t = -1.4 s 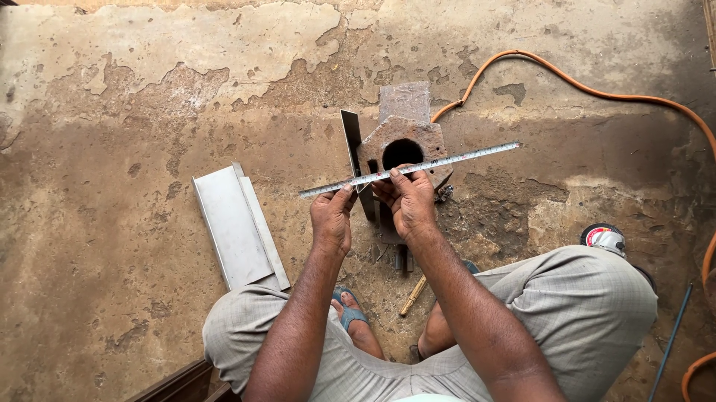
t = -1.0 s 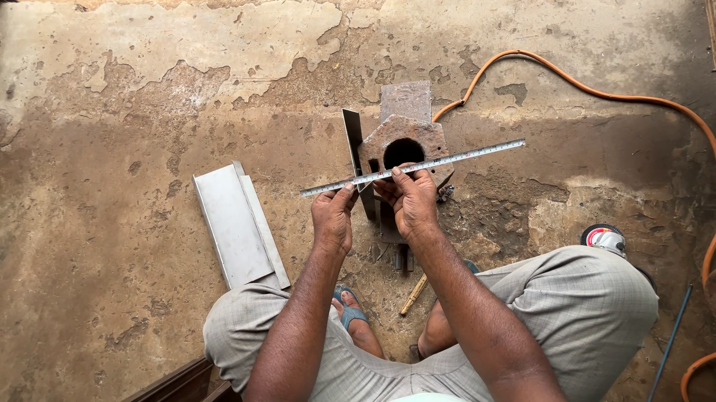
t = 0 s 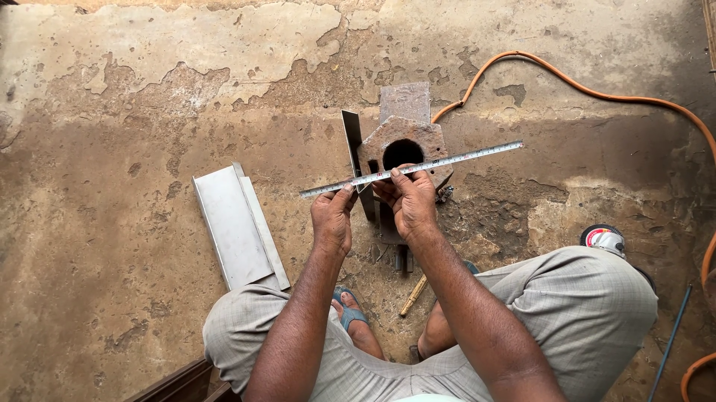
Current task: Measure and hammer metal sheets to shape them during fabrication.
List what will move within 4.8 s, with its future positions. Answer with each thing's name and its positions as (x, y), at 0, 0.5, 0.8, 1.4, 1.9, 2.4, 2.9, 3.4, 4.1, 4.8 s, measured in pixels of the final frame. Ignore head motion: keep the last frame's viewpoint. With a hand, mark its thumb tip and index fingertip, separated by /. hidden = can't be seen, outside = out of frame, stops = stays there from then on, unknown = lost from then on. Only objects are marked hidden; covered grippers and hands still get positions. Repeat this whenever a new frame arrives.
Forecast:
long thin steel ruler: (412, 170) (412, 170) (412, 170) (413, 169) (412, 170) (460, 157) (569, 146) (503, 214) stops
bent metal sheet channel: (359, 166) (360, 167) (361, 167) (361, 166) (361, 167) (353, 176) (342, 170) (339, 161) (293, 191) (396, 113)
hammer with wooden handle: (420, 288) (420, 288) (420, 288) (420, 288) (420, 288) (420, 288) (420, 288) (420, 288) (451, 281) (500, 280)
left hand: (347, 187)/(344, 189) (348, 187)/(346, 190) (348, 187)/(346, 189) (349, 187)/(346, 189) (348, 188)/(345, 190) (334, 192)/(336, 180) (323, 162)/(314, 151) (327, 153)/(310, 115) (257, 188)/(254, 203) (360, 172)/(361, 171)
right hand: (395, 170)/(398, 169) (396, 170)/(398, 168) (396, 170)/(398, 169) (397, 169)/(400, 168) (397, 171)/(400, 169) (442, 155)/(447, 157) (516, 159)/(525, 154) (500, 226)/(509, 215) (445, 269)/(452, 259) (489, 253)/(513, 227)

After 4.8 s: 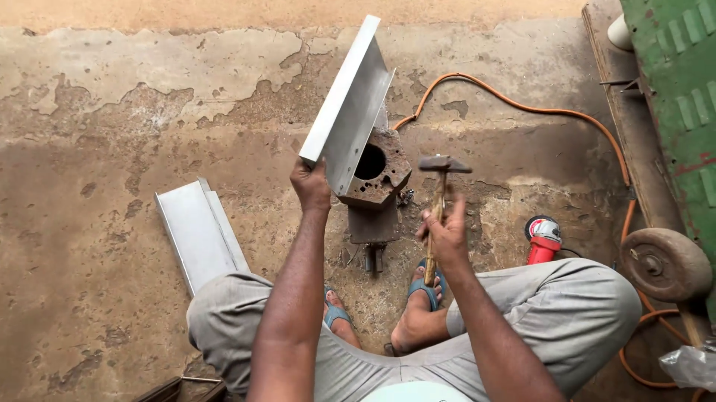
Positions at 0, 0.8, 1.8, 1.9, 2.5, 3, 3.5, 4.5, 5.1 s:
long thin steel ruler: (445, 210) (445, 210) (445, 210) (445, 210) (445, 210) (445, 210) (443, 213) (438, 220) (448, 180)
bent metal sheet channel: (351, 109) (357, 122) (357, 118) (359, 117) (360, 118) (364, 116) (370, 115) (353, 113) (347, 130)
hammer with wooden handle: (437, 218) (379, 220) (386, 209) (387, 200) (389, 185) (388, 174) (433, 210) (391, 274) (391, 274)
left hand: (323, 158)/(323, 158) (342, 181)/(337, 170) (341, 181)/(339, 172) (341, 182)/(339, 172) (342, 182)/(341, 174) (345, 180)/(343, 171) (351, 184)/(345, 172) (332, 179)/(328, 181) (333, 174)/(325, 172)
right hand: (430, 213)/(445, 191) (377, 226)/(378, 200) (385, 208)/(385, 191) (385, 205)/(386, 187) (386, 188)/(390, 167) (387, 176)/(391, 159) (429, 199)/(432, 194) (441, 231)/(449, 230) (446, 186)/(451, 185)

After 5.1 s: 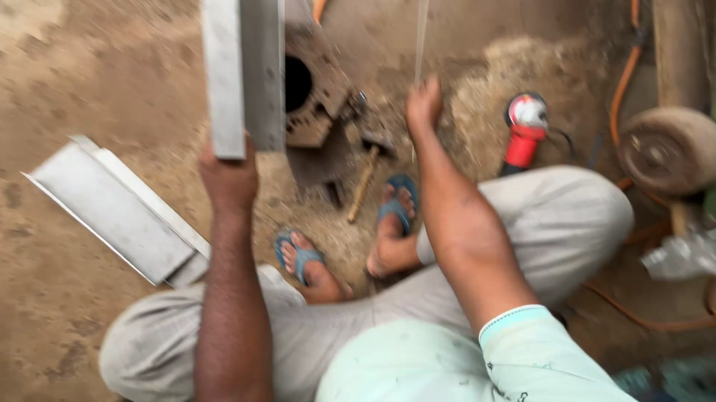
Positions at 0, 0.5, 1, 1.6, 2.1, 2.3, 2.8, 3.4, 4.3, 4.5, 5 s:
long thin steel ruler: (418, 78) (432, 80) (466, 86) (398, 157) (446, 135) (452, 132) (462, 126) (333, 177) (317, 197) stops
bent metal sheet channel: (246, 61) (200, 175) (147, 305) (232, 195) (231, 186) (235, 184) (233, 187) (233, 186) (245, 191) stops

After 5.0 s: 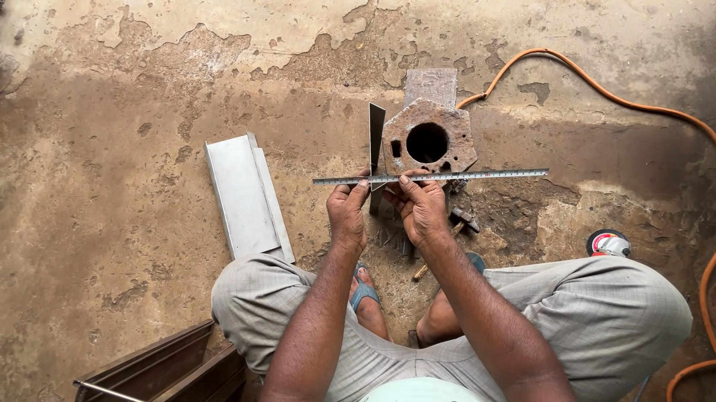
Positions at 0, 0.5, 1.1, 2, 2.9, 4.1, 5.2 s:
long thin steel ruler: (431, 178) (428, 178) (428, 177) (428, 176) (429, 174) (456, 161) (440, 170)
bent metal sheet channel: (376, 160) (374, 160) (374, 160) (374, 160) (374, 159) (363, 165) (371, 210)
left hand: (362, 183)/(365, 174) (363, 184)/(365, 175) (362, 183)/(364, 175) (363, 183)/(365, 174) (361, 182)/(364, 175) (352, 153)/(339, 143) (367, 183)/(362, 164)
right hand: (404, 177)/(405, 176) (403, 177)/(405, 176) (403, 176)/(404, 175) (406, 176)/(405, 175) (405, 175)/(405, 174) (436, 155)/(433, 155) (419, 167)/(419, 165)

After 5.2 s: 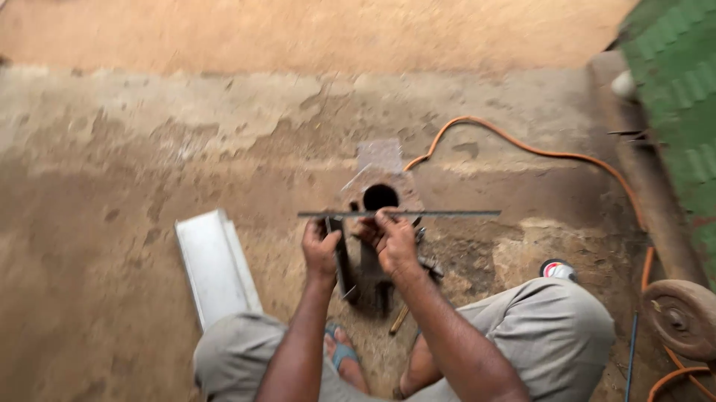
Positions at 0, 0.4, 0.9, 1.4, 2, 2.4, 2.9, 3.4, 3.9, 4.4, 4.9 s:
long thin steel ruler: (399, 213) (393, 204) (387, 205) (388, 206) (386, 208) (387, 208) (389, 208) (387, 209) (390, 207) (479, 182) (447, 248)
bent metal sheet channel: (342, 255) (343, 248) (345, 249) (345, 249) (347, 250) (347, 250) (347, 251) (347, 251) (346, 251) (326, 249) (309, 236)
left hand: (337, 231)/(331, 214) (330, 223)/(328, 211) (329, 218)/(333, 213) (332, 218)/(334, 213) (332, 217)/(336, 212) (331, 216)/(334, 216) (332, 216)/(337, 211) (333, 217)/(337, 213) (333, 221)/(334, 214) (335, 294)/(314, 264) (316, 260)/(309, 263)
right hand: (381, 212)/(381, 210) (370, 207)/(370, 207) (366, 208)/(367, 208) (366, 209)/(368, 208) (367, 209)/(368, 209) (368, 210)/(368, 210) (368, 210)/(368, 210) (368, 210)/(367, 211) (372, 207)/(372, 207) (439, 187)/(444, 179) (436, 252)/(435, 251)

